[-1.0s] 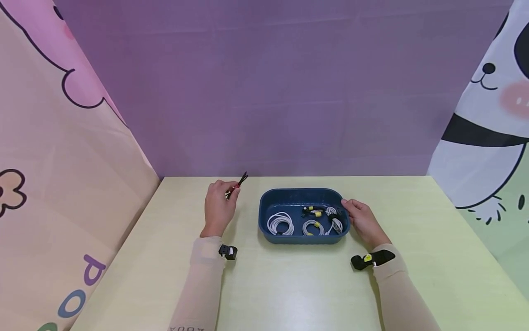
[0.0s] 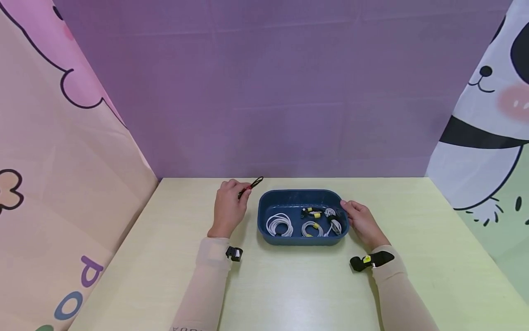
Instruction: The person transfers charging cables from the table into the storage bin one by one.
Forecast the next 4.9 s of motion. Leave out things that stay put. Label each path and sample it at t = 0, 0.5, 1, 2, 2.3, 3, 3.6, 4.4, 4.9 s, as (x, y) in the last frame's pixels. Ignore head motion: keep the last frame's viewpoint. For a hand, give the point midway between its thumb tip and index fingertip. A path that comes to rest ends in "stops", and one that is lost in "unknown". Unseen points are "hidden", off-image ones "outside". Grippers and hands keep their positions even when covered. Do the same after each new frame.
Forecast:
black charging cable with red tie: (250, 188) (251, 187) (258, 189) (266, 191) (270, 194) (273, 195) (275, 197) (278, 201) (279, 201)
left hand: (244, 188) (246, 187) (252, 188) (260, 192) (263, 193) (267, 195) (270, 197) (272, 200) (273, 201)

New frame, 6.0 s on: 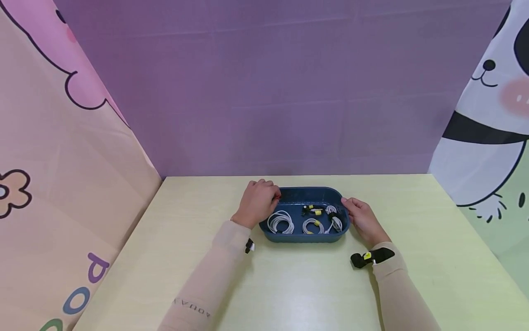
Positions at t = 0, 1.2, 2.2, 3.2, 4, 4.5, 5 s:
black charging cable with red tie: (279, 198) hidden hidden (286, 210) stops
left hand: (271, 198) (278, 202) (280, 205) (265, 189) (256, 197) (256, 198) (253, 200)

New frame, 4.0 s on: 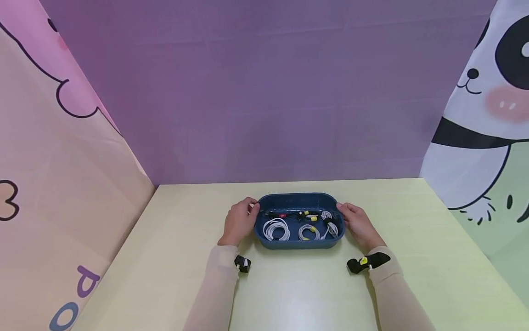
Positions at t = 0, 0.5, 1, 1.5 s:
left hand: (252, 203) (251, 205) (249, 207) (241, 206)

